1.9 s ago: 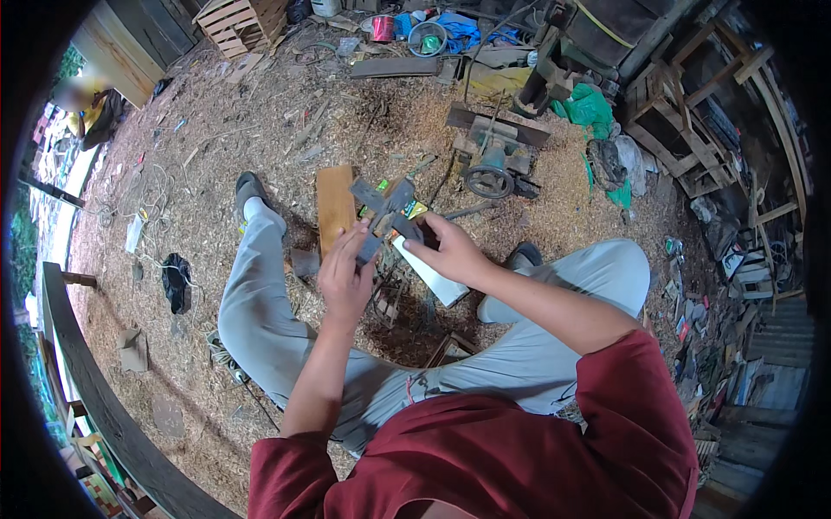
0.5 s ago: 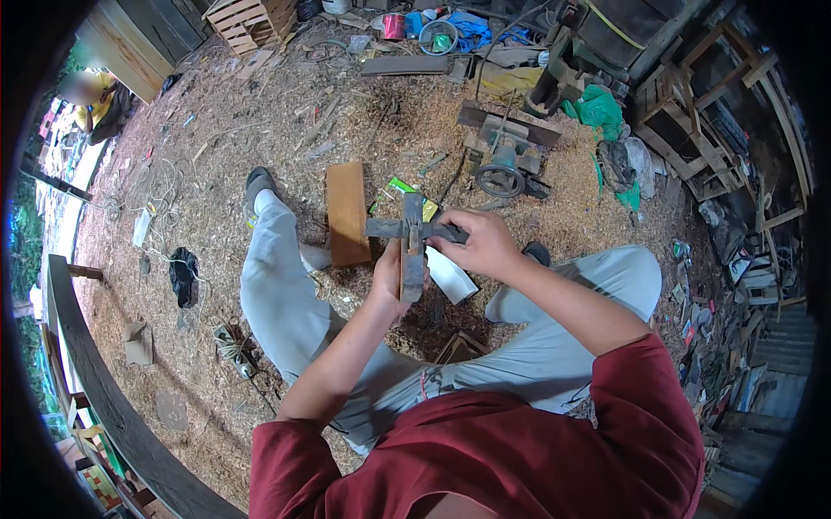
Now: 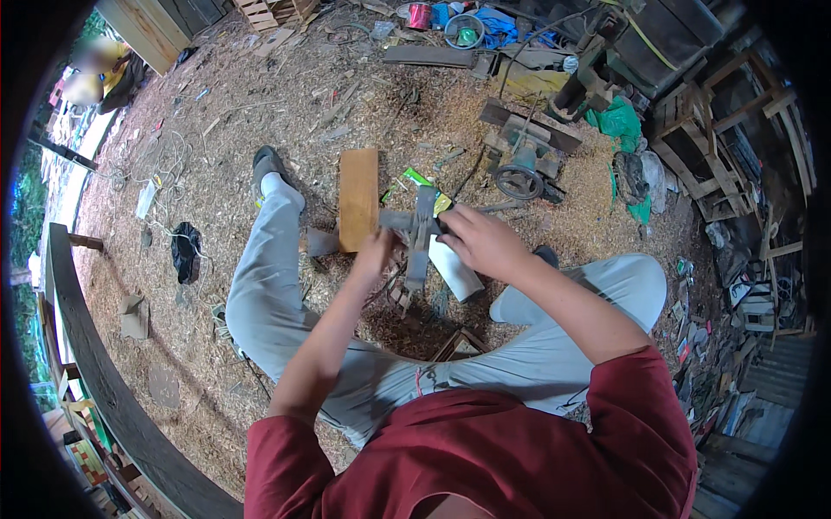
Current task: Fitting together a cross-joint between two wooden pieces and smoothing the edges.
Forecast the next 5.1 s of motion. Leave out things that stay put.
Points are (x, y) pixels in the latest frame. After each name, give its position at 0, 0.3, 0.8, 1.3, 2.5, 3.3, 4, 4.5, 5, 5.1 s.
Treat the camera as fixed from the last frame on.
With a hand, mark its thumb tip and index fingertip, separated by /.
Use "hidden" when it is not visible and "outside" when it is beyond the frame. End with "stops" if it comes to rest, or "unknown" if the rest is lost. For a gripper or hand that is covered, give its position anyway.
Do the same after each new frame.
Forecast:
wooden marking gauge with dark crossbar: (421, 231) (422, 217) (425, 212) (440, 194) (438, 215) (442, 220) (439, 219) (436, 216) (440, 216) (440, 211)
brown wooden plank: (358, 199) (357, 196) (356, 188) (379, 227) (391, 233) (423, 215) (417, 207) (417, 204) (424, 201) (425, 201)
left hand: (388, 225)/(396, 234) (381, 248)/(337, 234) (384, 241)/(343, 229) (363, 232)/(382, 244) (404, 228)/(402, 221) (418, 226)/(409, 217) (422, 231)/(406, 218) (420, 228)/(405, 217) (423, 229)/(413, 221) (423, 229)/(412, 221)
right hand: (444, 242)/(445, 220) (441, 230)/(447, 211) (447, 223)/(453, 207) (464, 200)/(471, 185) (451, 203)/(454, 201) (454, 205)/(452, 205) (448, 204)/(446, 199) (447, 253)/(442, 199) (442, 248)/(446, 200) (443, 245)/(443, 204)

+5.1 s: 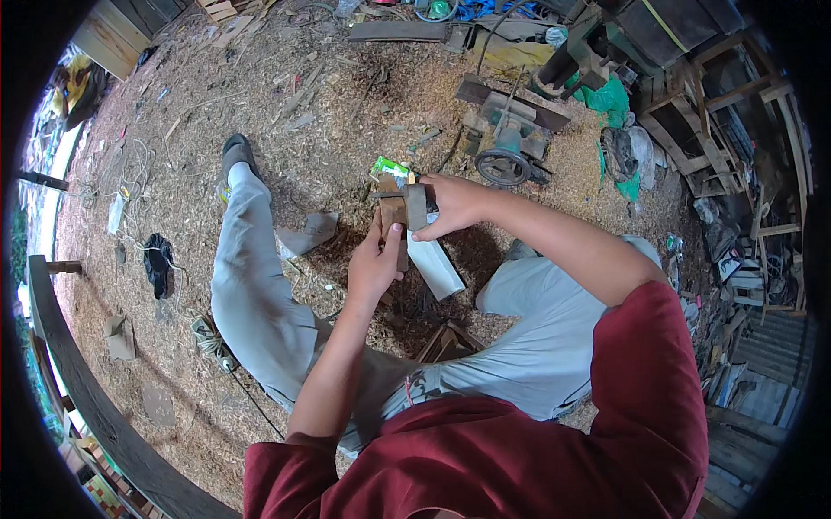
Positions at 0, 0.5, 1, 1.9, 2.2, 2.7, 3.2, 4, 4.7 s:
wooden marking gauge with dark crossbar: (415, 205) (415, 208) (413, 209) (427, 203) (440, 201) (422, 212) (365, 189) (339, 149) (365, 160)
brown wooden plank: (393, 217) (390, 214) (390, 213) (350, 212) (342, 200) (359, 232) stops
white board: (435, 267) (435, 267) (435, 267) (435, 267) (435, 267) (435, 267) (425, 245) (463, 190) (391, 144)
left hand: (397, 227)/(386, 217) (397, 227)/(380, 213) (394, 226)/(387, 220) (336, 221)/(319, 214) (314, 219)/(311, 219) (364, 205)/(388, 211) (334, 206)/(340, 205) (296, 172)/(311, 162) (334, 175)/(335, 170)
right hand: (421, 245)/(419, 196) (422, 247)/(423, 185) (420, 248)/(419, 187) (434, 243)/(436, 182) (445, 250)/(439, 185) (443, 260)/(431, 197) (419, 278)/(439, 239) (464, 227)/(480, 176) (433, 220)/(432, 138)

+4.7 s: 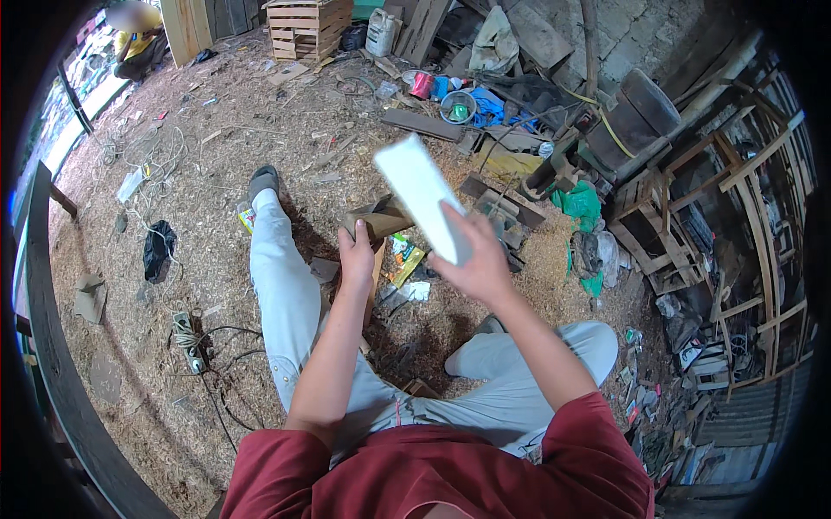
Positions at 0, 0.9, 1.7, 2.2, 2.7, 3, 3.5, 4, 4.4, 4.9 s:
wooden marking gauge with dark crossbar: (383, 219) (384, 229) (385, 238) (380, 240) (397, 259) (407, 259) (413, 265) (419, 259) (433, 252) (413, 293)
white board: (423, 200) (437, 227) (439, 224) (433, 284) (415, 317) stops
left hand: (357, 223)/(357, 221) (362, 227)/(364, 228) (364, 239)/(361, 239) (355, 235)/(357, 236) (369, 242)/(383, 244) (379, 254)/(394, 265) (379, 265)/(397, 287) (371, 327)/(336, 293) (376, 316)/(339, 284) (370, 280)/(374, 294)
right hand: (436, 261)/(448, 204) (430, 280)/(452, 232) (429, 278)/(452, 232) (426, 312)/(443, 281) (427, 277)/(428, 268) (424, 276)/(426, 277) (419, 282)/(415, 283) (432, 270)/(432, 261) (441, 264)/(438, 251) (432, 291)/(435, 280)

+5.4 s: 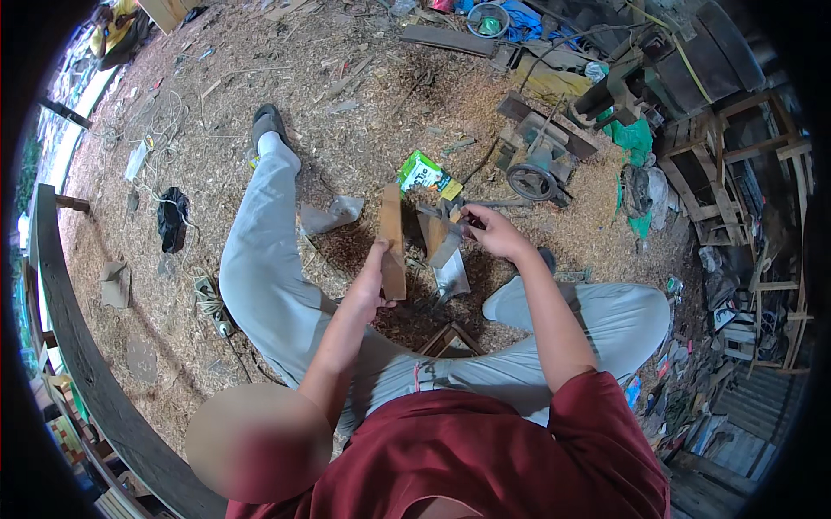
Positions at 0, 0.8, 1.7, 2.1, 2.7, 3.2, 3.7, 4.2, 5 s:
wooden marking gauge with dark crossbar: (440, 237) (436, 233) (426, 217) (423, 219) (443, 211) (445, 199) (422, 216) (386, 218) (396, 202)
brown wooden plank: (392, 241) (396, 239) (400, 225) (398, 226) (402, 233) (416, 263) (423, 276) stops
white board: (449, 270) (449, 270) (449, 270) (449, 270) (449, 270) (449, 270) (449, 270) (448, 250) (453, 245)
left hand: (383, 239)/(399, 258) (398, 226)/(409, 231) (393, 214)/(395, 216) (395, 217)/(390, 217) (408, 242)/(379, 212) (421, 328)/(447, 264) (378, 210)/(401, 213) (381, 219)/(385, 220) (375, 204)/(387, 203)
right hand: (461, 230)/(459, 222) (449, 220)/(443, 210) (437, 208)/(436, 201) (436, 213)/(435, 201) (457, 207)/(457, 198) (460, 200)/(464, 193) (442, 217)/(441, 205) (436, 241)/(455, 235) (456, 259)/(460, 252)

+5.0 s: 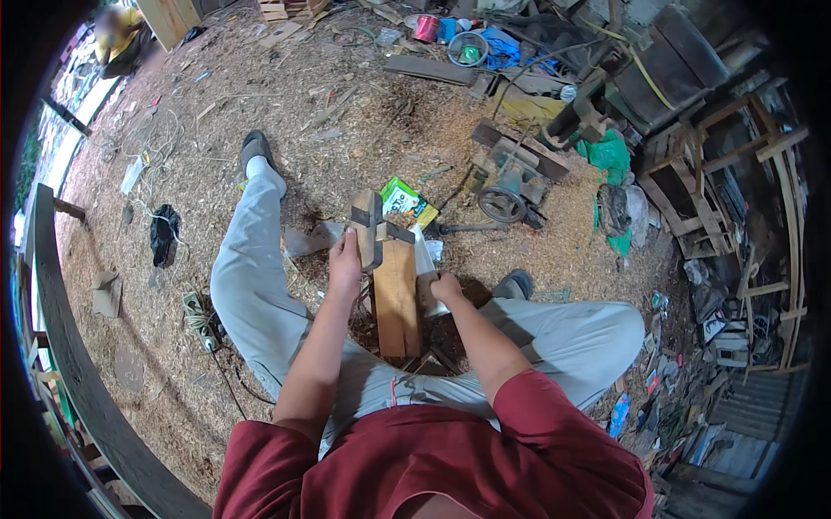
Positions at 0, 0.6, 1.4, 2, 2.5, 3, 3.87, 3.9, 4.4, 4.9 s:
wooden marking gauge with dark crossbar: (367, 228) (345, 200) (353, 154) (360, 147) (392, 168) (403, 186) (379, 160) (378, 159) (374, 158) (388, 152)
white board: (427, 270) (459, 190) (445, 157) (477, 173) (530, 139) (516, 128) (626, 126) (567, 123) (501, 163) (503, 167)
left hand: (347, 230)/(359, 229) (313, 200)/(324, 184) (334, 145)/(341, 152) (336, 152)/(357, 157) (382, 162)/(409, 189) (383, 181)/(382, 181) (343, 160)/(342, 163) (344, 159)/(344, 163) (341, 153)/(330, 159) (346, 150)/(358, 160)
right hand: (430, 283)/(435, 277) (469, 173)/(431, 194) (453, 206)/(476, 141) (467, 191)/(468, 178) (509, 164)/(500, 147) (483, 186)/(498, 133) (497, 198)/(541, 130) (473, 208)/(509, 140) (470, 209)/(500, 158) (482, 191)/(461, 170)

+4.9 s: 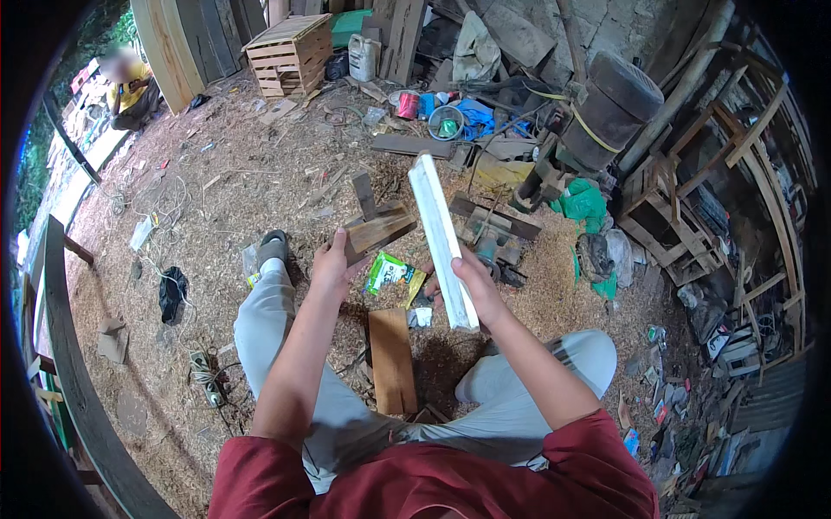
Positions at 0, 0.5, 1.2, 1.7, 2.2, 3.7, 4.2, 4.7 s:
wooden marking gauge with dark crossbar: (377, 228) (378, 239) (353, 211) (374, 208) (426, 234) (420, 270) (423, 266) (443, 269)
white board: (441, 241) (438, 236) (464, 234) (452, 322) stops
left hand: (340, 228)/(351, 236) (351, 226)/(353, 233) (353, 229)/(339, 213) (367, 247)/(354, 230) (406, 273)/(400, 259) (410, 263)/(426, 288) (398, 254)/(427, 267) (421, 256)/(440, 271)
right hand: (451, 258)/(436, 241) (445, 246)/(424, 262) (464, 248)/(446, 244) (440, 273)/(451, 258) (460, 255)/(464, 236) (450, 275)/(458, 258) (452, 270)/(459, 243) (450, 281)/(449, 254)

